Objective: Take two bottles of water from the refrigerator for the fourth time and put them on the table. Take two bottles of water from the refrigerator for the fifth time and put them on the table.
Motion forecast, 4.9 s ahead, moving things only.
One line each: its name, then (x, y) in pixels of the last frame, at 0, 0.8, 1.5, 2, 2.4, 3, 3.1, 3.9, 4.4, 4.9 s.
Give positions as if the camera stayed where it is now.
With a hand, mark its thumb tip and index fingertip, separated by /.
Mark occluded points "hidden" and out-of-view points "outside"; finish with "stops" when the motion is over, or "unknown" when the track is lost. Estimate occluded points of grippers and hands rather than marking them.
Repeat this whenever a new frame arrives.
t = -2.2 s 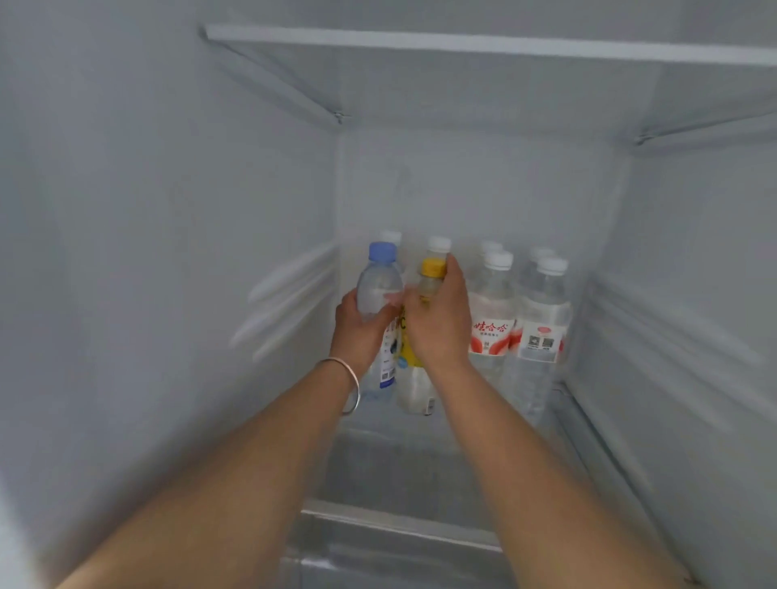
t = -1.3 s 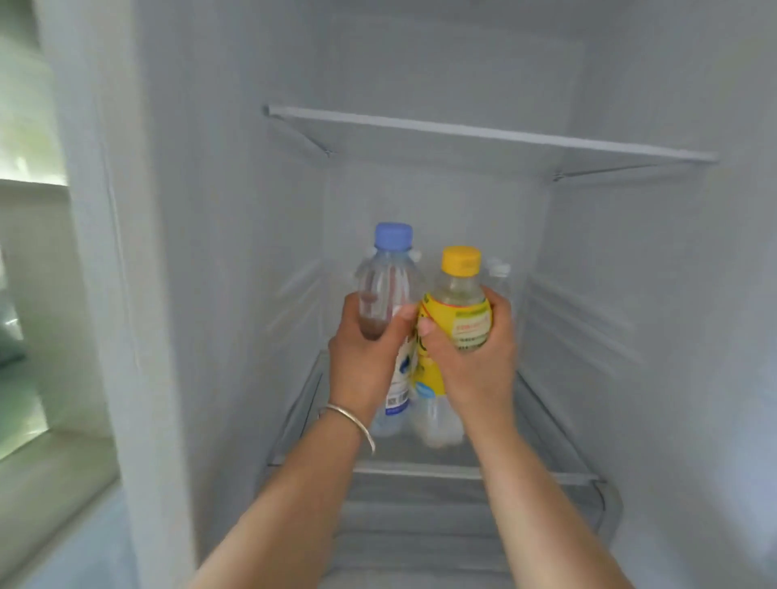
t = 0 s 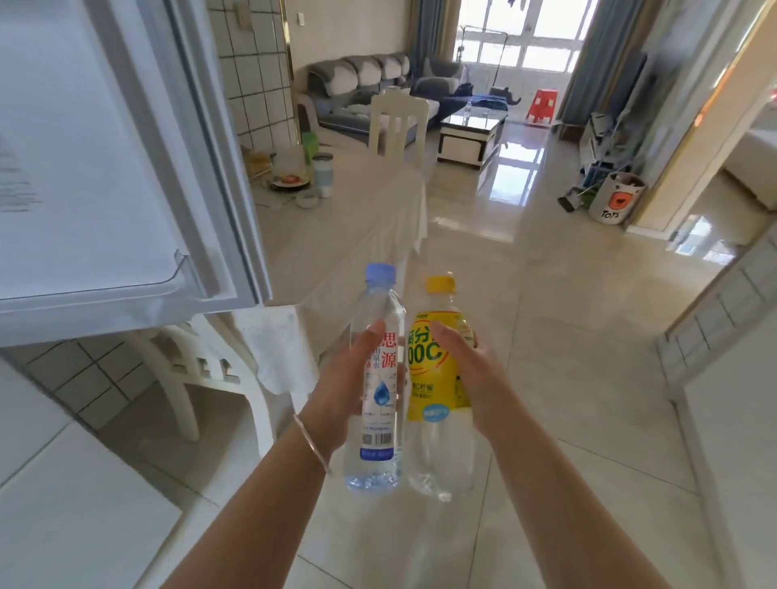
blue-capped water bottle with white label: (376, 380) (394, 209) (301, 181) (232, 193) (216, 197) (227, 196) (227, 196) (227, 196) hidden hidden
yellow-capped bottle with yellow label: (439, 386) (432, 202) (322, 166) (257, 171) (241, 181) (241, 187) (241, 187) hidden hidden hidden
left hand: (385, 326)/(407, 345) (394, 178)/(406, 195) (294, 157)/(297, 175) (247, 189)/(228, 194) (231, 196)/(210, 198) (239, 205)/(214, 217) (241, 212)/(218, 218) (352, 224)/(344, 226) (489, 310)/(514, 335) (462, 497)/(481, 569)
right hand: (424, 326)/(423, 328) (420, 179)/(421, 183) (304, 155)/(306, 158) (244, 172)/(251, 168) (233, 187)/(237, 178) (240, 195)/(247, 185) (246, 192)/(254, 183) (345, 210)/(313, 206) (467, 294)/(423, 296) (427, 464)/(350, 479)

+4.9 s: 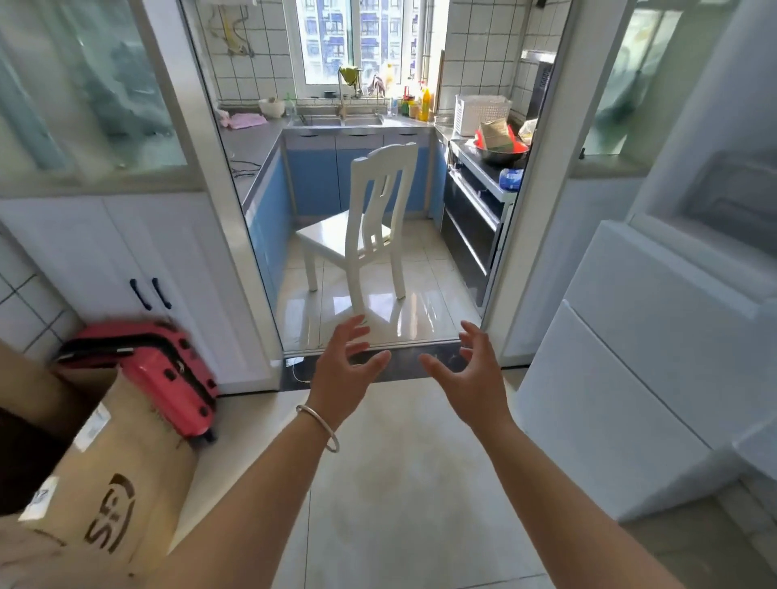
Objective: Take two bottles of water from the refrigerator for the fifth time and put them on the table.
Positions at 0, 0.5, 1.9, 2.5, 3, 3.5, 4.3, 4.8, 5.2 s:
white-capped water bottle with red label: hidden hidden outside outside outside (647, 186) (643, 556) hidden outside
white-capped water bottle with red label: hidden hidden outside outside outside (642, 226) outside hidden hidden
left hand: (390, 348)/(368, 312) (498, 207)/(486, 187) outside outside outside (633, 170)/(668, 197) (625, 566)/outside unknown
right hand: (423, 350)/(461, 315) (531, 187)/(562, 178) outside outside outside (652, 202)/(660, 216) outside unknown

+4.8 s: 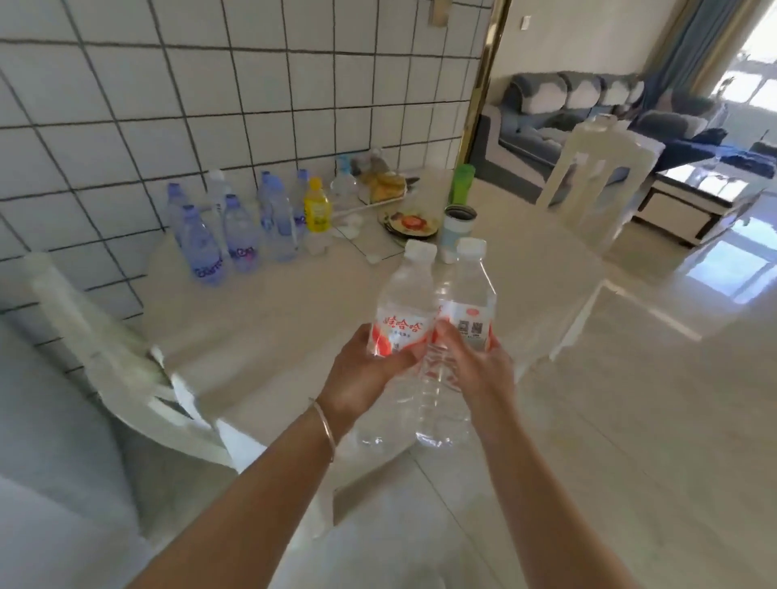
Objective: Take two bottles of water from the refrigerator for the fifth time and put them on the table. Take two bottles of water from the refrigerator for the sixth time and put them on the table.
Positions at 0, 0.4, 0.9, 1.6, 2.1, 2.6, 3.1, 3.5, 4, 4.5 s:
white-capped water bottle with red label: (398, 340) (305, 274) (193, 255) (170, 264) (179, 268) (179, 268) hidden hidden hidden hidden
white-capped water bottle with red label: (456, 340) (364, 252) (250, 234) (216, 244) (236, 244) (236, 244) hidden hidden hidden hidden
left hand: (429, 349)/(412, 332) (325, 267)/(321, 271) (225, 266)/(199, 253) (201, 265)/(181, 269) (203, 297)/(162, 287) (273, 377)/(229, 400) outside unknown
right hand: (435, 324)/(443, 326) (342, 247)/(349, 257) (239, 250)/(251, 236) (206, 259)/(219, 241) (236, 274)/(247, 259) (288, 350)/(265, 338) outside unknown

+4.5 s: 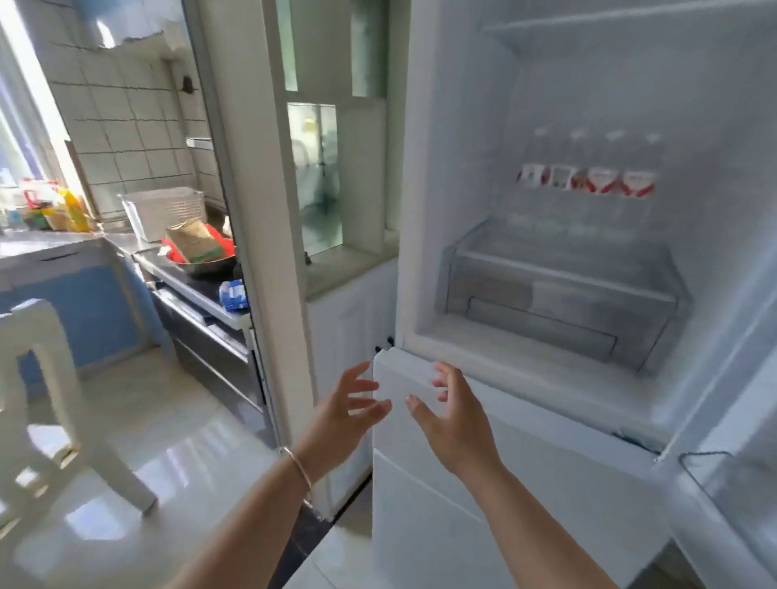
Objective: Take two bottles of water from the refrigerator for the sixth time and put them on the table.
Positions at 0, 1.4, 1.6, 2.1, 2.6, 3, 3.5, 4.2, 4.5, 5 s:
white-capped water bottle with red label: (531, 179) (586, 152) (579, 152) (581, 130) (552, 202) (616, 439) hidden hidden hidden hidden
white-capped water bottle with red label: (565, 181) (613, 161) (605, 162) (615, 139) (616, 254) outside hidden hidden hidden hidden
left hand: (390, 401)/(375, 361) (596, 174)/(584, 173) (593, 172)/(574, 177) (602, 145)/(587, 149) (592, 221)/(593, 225) (652, 478)/(679, 486) unknown
right hand: (409, 392)/(434, 358) (602, 154)/(633, 136) (584, 171)/(608, 161) (591, 140)/(619, 131) (611, 222)/(633, 234) (690, 514)/(744, 536) unknown

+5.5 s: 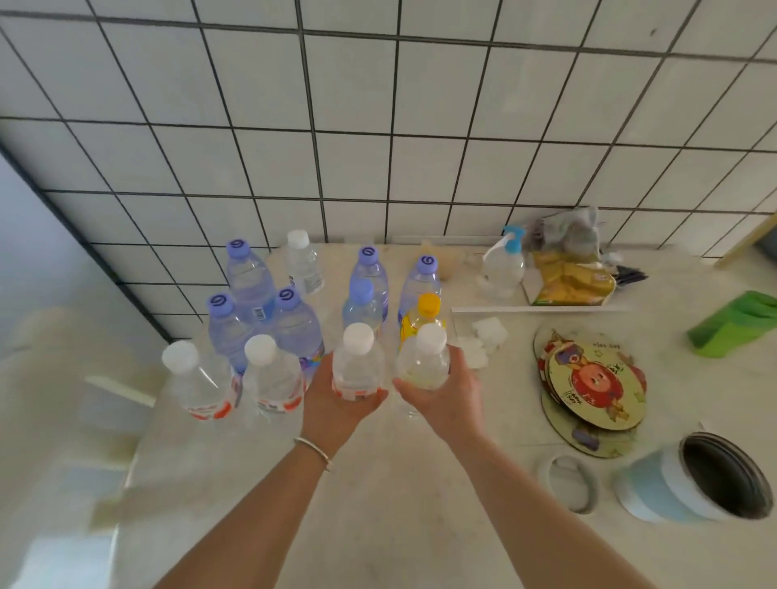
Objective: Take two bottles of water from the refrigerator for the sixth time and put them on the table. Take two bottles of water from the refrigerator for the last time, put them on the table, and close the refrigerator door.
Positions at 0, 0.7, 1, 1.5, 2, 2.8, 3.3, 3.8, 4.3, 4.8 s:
white-capped water bottle with red label: (358, 368) (351, 377) (390, 364) stops
white-capped water bottle with red label: (422, 367) (413, 374) (447, 368) stops
left hand: (390, 396)/(352, 355) (375, 404)/(342, 358) (353, 437)/(316, 402) outside unknown
right hand: (394, 381)/(432, 346) (388, 393)/(430, 358) (406, 424)/(456, 375) outside unknown

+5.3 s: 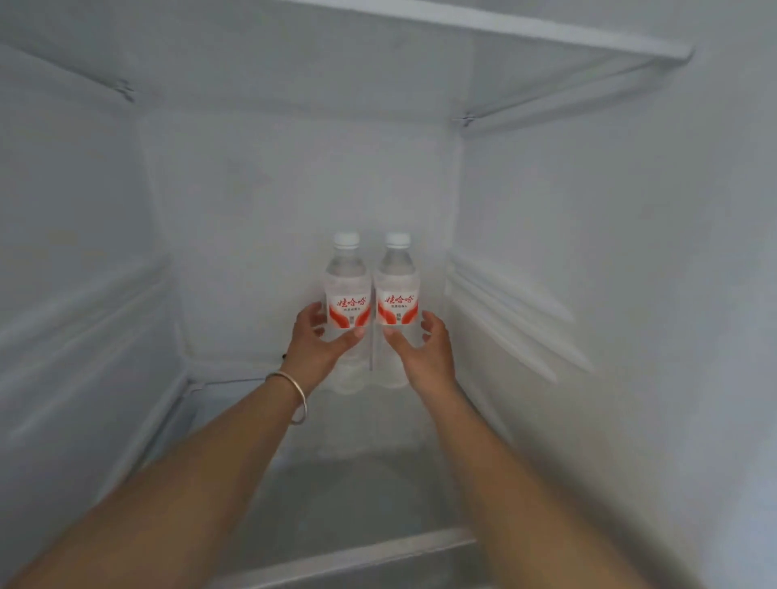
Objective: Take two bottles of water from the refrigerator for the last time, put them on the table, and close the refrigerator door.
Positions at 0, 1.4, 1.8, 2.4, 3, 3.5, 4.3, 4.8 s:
white-capped water bottle with red label: (347, 311) hidden hidden hidden hidden hidden outside outside
white-capped water bottle with red label: (396, 310) outside hidden hidden hidden hidden outside outside
left hand: (363, 332)/(324, 307) outside unknown
right hand: (384, 326)/(421, 312) outside unknown

